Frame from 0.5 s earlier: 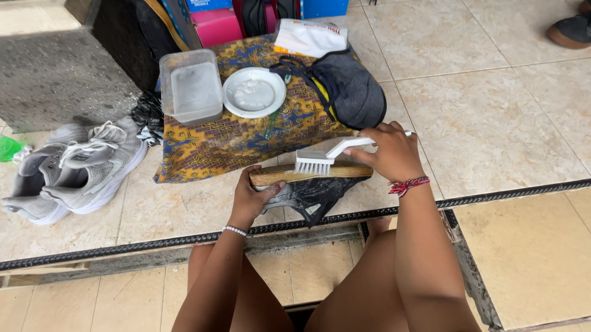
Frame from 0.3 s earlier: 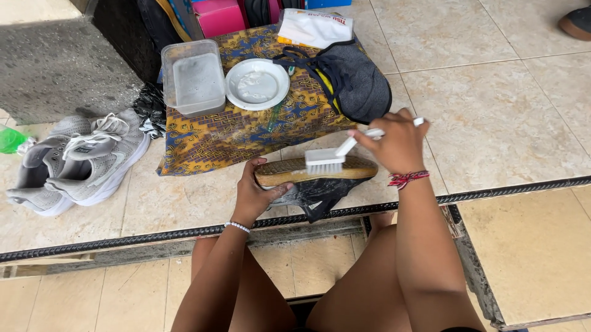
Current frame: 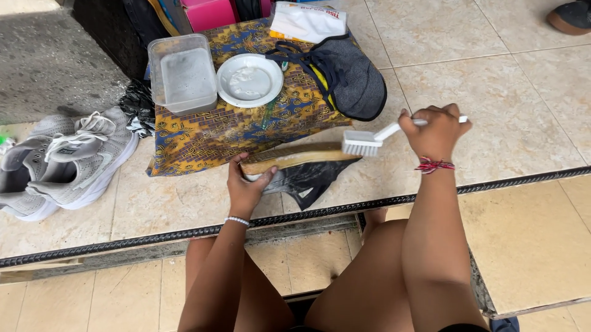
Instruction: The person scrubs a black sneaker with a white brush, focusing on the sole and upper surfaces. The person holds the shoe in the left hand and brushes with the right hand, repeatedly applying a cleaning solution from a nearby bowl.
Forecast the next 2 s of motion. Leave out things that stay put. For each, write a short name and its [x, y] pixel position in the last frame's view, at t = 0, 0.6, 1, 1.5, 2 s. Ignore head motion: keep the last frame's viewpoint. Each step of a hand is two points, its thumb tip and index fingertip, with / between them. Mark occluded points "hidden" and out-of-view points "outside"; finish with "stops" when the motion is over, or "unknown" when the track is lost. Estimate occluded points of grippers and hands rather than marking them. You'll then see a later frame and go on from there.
white scrub brush: [388, 132] [387, 134] [328, 152] [306, 153] [337, 148]
left hand: [275, 169]/[246, 154] [280, 166]/[262, 157] [278, 170]/[258, 158] [294, 183]/[260, 155] [295, 173]/[264, 161]
right hand: [403, 114]/[413, 124] [397, 120]/[405, 128] [333, 140]/[353, 140] [305, 145]/[327, 145] [331, 143]/[356, 142]

